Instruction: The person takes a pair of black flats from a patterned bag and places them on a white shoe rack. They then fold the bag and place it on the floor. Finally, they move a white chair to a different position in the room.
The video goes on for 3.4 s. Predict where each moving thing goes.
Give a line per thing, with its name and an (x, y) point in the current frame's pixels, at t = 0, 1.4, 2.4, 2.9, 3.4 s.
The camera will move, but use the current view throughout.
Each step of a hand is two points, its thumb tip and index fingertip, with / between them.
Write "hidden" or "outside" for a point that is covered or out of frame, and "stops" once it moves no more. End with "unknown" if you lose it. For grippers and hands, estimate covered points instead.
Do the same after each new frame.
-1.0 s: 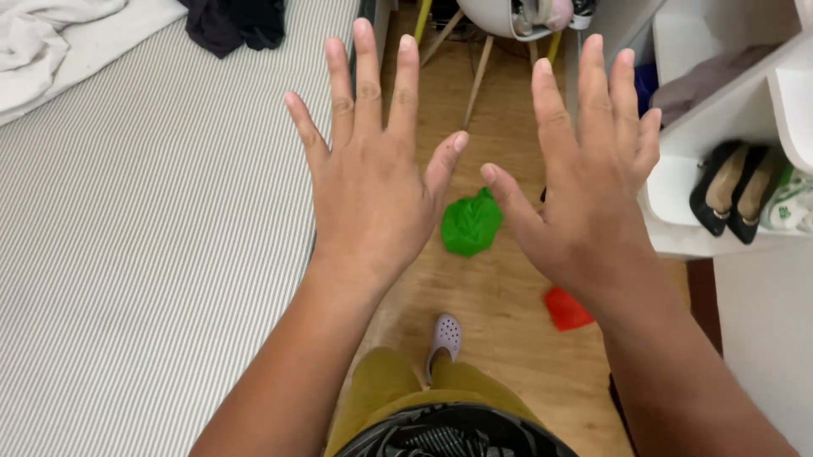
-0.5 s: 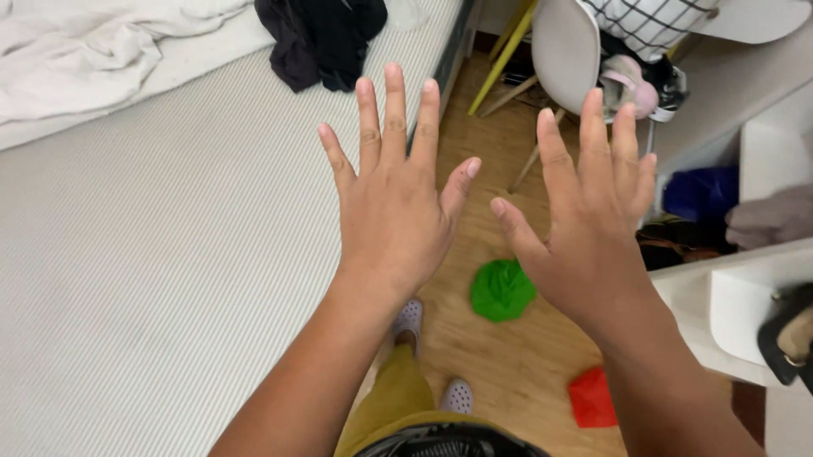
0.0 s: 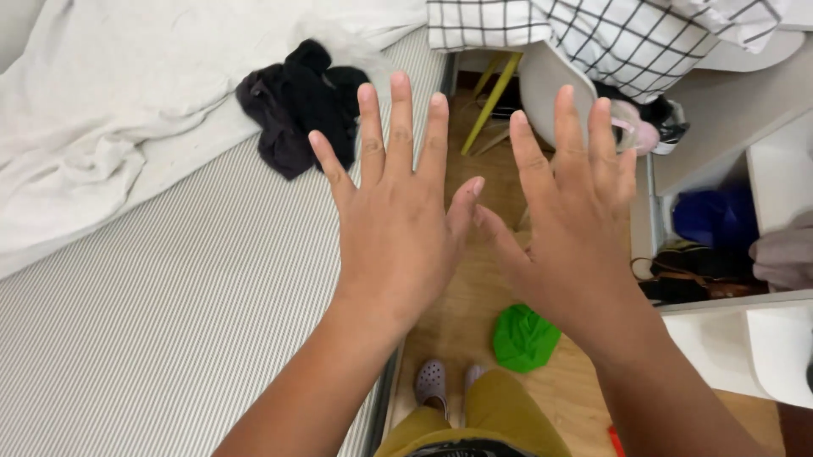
white pillow with black grid pattern: (597, 19) (597, 19) outside outside outside
left hand: (476, 185)/(434, 101) outside outside outside outside
right hand: (476, 214)/(518, 119) outside outside (666, 2)/outside outside

